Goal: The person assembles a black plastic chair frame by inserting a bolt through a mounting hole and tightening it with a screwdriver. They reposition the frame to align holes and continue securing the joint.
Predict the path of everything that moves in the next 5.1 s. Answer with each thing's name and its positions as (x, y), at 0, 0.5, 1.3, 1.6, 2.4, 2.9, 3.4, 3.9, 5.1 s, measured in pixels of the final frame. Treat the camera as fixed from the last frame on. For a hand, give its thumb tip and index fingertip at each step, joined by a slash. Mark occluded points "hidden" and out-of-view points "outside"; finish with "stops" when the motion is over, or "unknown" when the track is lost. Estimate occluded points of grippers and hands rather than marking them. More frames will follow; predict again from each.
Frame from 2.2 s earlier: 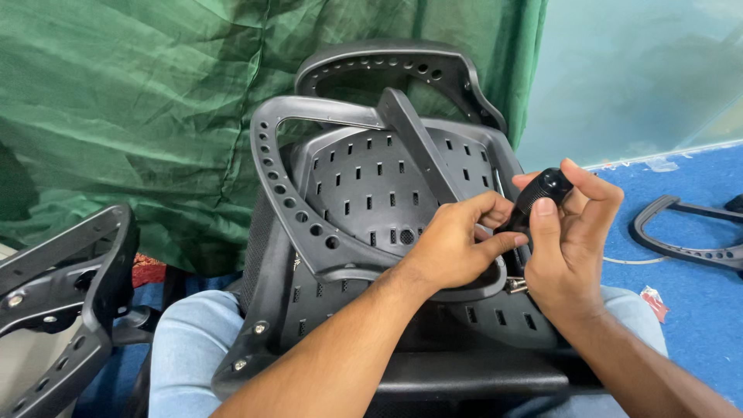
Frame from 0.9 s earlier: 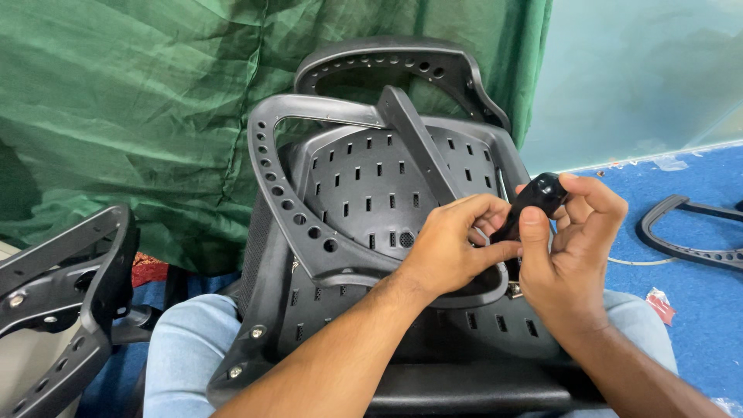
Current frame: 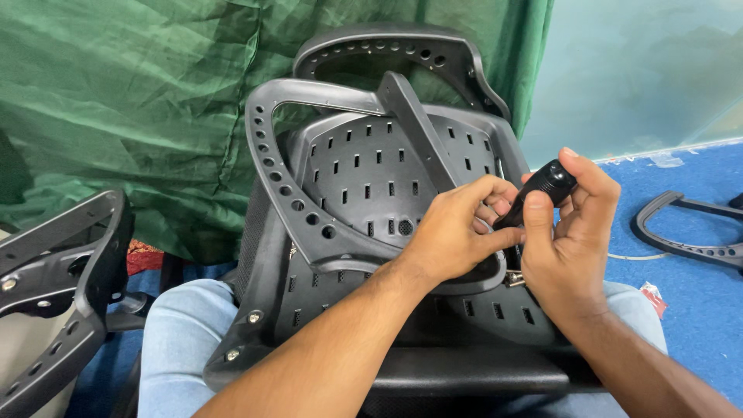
right hand: (531, 195)/(567, 163) (546, 200)/(573, 171) (549, 200)/(577, 167) (534, 192)/(577, 169) (537, 193)/(581, 147) (520, 201)/(566, 164) (536, 205)/(574, 165) (518, 202)/(573, 168) (514, 206)/(563, 165)

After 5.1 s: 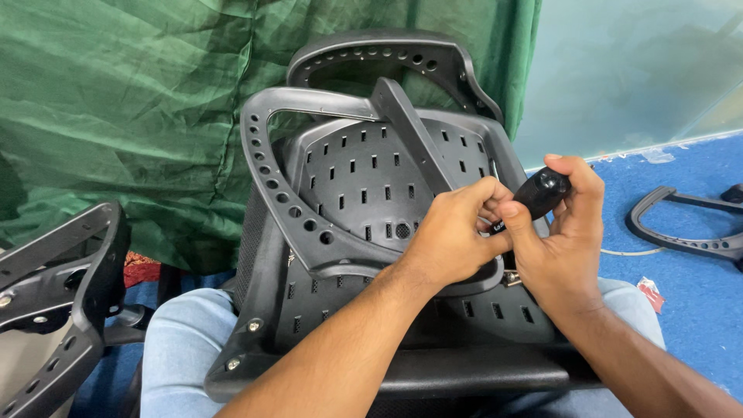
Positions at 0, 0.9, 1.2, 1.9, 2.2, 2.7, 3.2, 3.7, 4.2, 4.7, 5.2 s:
black-handled screwdriver: (520, 204) (511, 201) (512, 201) (512, 202) (515, 201) (508, 201) (512, 198) (500, 199) (500, 194) stops
left hand: (521, 233)/(509, 207) (517, 235)/(508, 203) (513, 235)/(493, 213) (520, 234)/(505, 216) (516, 233)/(501, 213) (508, 235)/(503, 215) (513, 228)/(492, 214) (510, 226)/(509, 212) (511, 222)/(498, 191) (508, 227)/(508, 199) (512, 223)/(496, 194)
right hand: (507, 206)/(553, 164) (513, 198)/(545, 168) (509, 201)/(548, 170) (518, 199)/(550, 160) (506, 202)/(550, 165) (522, 201)/(551, 165) (513, 196)/(559, 170) (529, 199)/(542, 152) (505, 194)/(540, 164) (524, 189)/(554, 166) (497, 191)/(553, 174)

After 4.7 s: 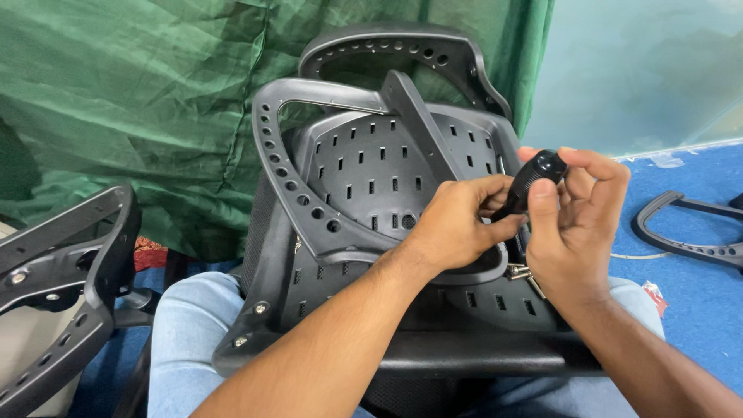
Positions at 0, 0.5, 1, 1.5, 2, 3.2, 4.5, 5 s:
black-handled screwdriver: (518, 192) (519, 190) (520, 198) (512, 198) (511, 193) (496, 195) (473, 185) (351, 186)
left hand: (520, 223)/(521, 196) (524, 219)/(510, 191) (523, 226)/(510, 208) (522, 220)/(514, 183) (518, 221)/(507, 198) (515, 219)/(518, 187) (490, 217)/(487, 189) (327, 214)/(335, 206)
right hand: (538, 185)/(570, 163) (511, 187)/(569, 171) (546, 192)/(548, 156) (499, 196)/(542, 161) (526, 194)/(549, 156) (504, 194)/(534, 149) (473, 188)/(494, 139) (336, 187)/(317, 144)

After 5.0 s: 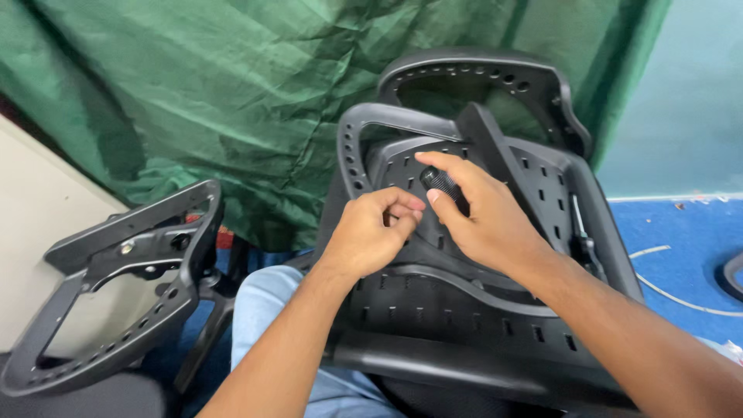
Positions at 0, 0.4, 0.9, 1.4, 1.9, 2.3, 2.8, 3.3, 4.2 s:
black-handled screwdriver: (447, 195) (376, 222) (353, 238) (356, 238) (378, 228) (379, 229) (379, 234) (381, 226) (540, 250)
left hand: (411, 219)/(418, 213) (348, 233)/(349, 226) (344, 259)/(341, 244) (360, 259)/(350, 240) (368, 259)/(367, 253) (368, 256)/(370, 253) (374, 252)/(368, 251) (369, 237)/(364, 239) (464, 206)/(461, 195)
right hand: (432, 195)/(421, 154) (360, 239)/(355, 213) (352, 252)/(345, 242) (373, 246)/(355, 229) (378, 243)/(366, 216) (378, 245)/(369, 218) (381, 247)/(368, 221) (377, 228)/(376, 224) (507, 206)/(508, 188)

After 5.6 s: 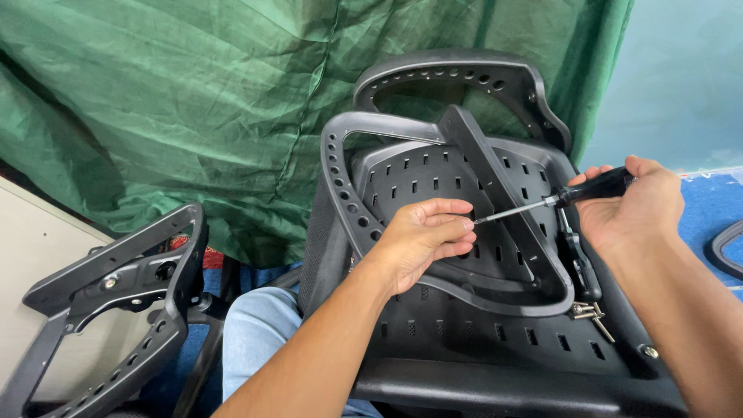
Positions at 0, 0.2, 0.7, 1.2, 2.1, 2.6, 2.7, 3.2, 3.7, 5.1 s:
black-handled screwdriver: (562, 199) (563, 198) (562, 199) (565, 198) (571, 200) (545, 211) (540, 211) (529, 212) (528, 217) (519, 231)
small metal screw: (471, 223) (472, 225) (471, 237) (476, 240) (484, 254) (476, 269) (474, 270) (471, 273) stops
left hand: (467, 224)/(469, 210) (469, 226)/(470, 214) (468, 239)/(473, 227) (473, 241)/(477, 230) (457, 249)/(487, 232) (441, 261)/(478, 250) (440, 261)/(477, 251) (441, 264)/(473, 256) (442, 267)/(474, 257) (443, 272)/(474, 263)
right hand: (635, 163)/(624, 166) (633, 162)/(623, 165) (625, 154)/(624, 155) (622, 145)/(639, 149) (622, 141)/(647, 139) (567, 160)/(601, 146) (560, 159)/(593, 146) (541, 164)/(574, 146) (536, 171)/(577, 154) (541, 196)/(558, 175)

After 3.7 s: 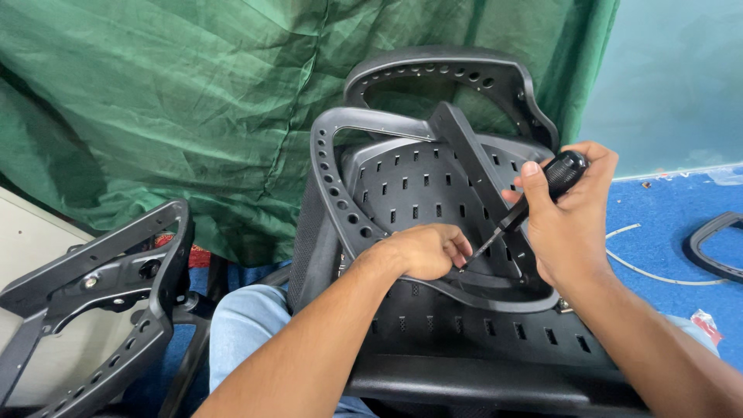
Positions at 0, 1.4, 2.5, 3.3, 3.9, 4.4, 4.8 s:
black-handled screwdriver: (518, 212) (510, 225) (508, 226) (507, 219) (488, 225) stops
left hand: (433, 262)/(465, 253) (434, 268)/(465, 258) (453, 275)/(471, 265) (451, 270)/(467, 267) stops
right hand: (526, 166)/(565, 150) (531, 191)/(548, 170) (528, 194)/(545, 171) (525, 198)/(538, 153) (493, 209)/(490, 167) (490, 225)/(509, 169) (502, 222)/(498, 175)

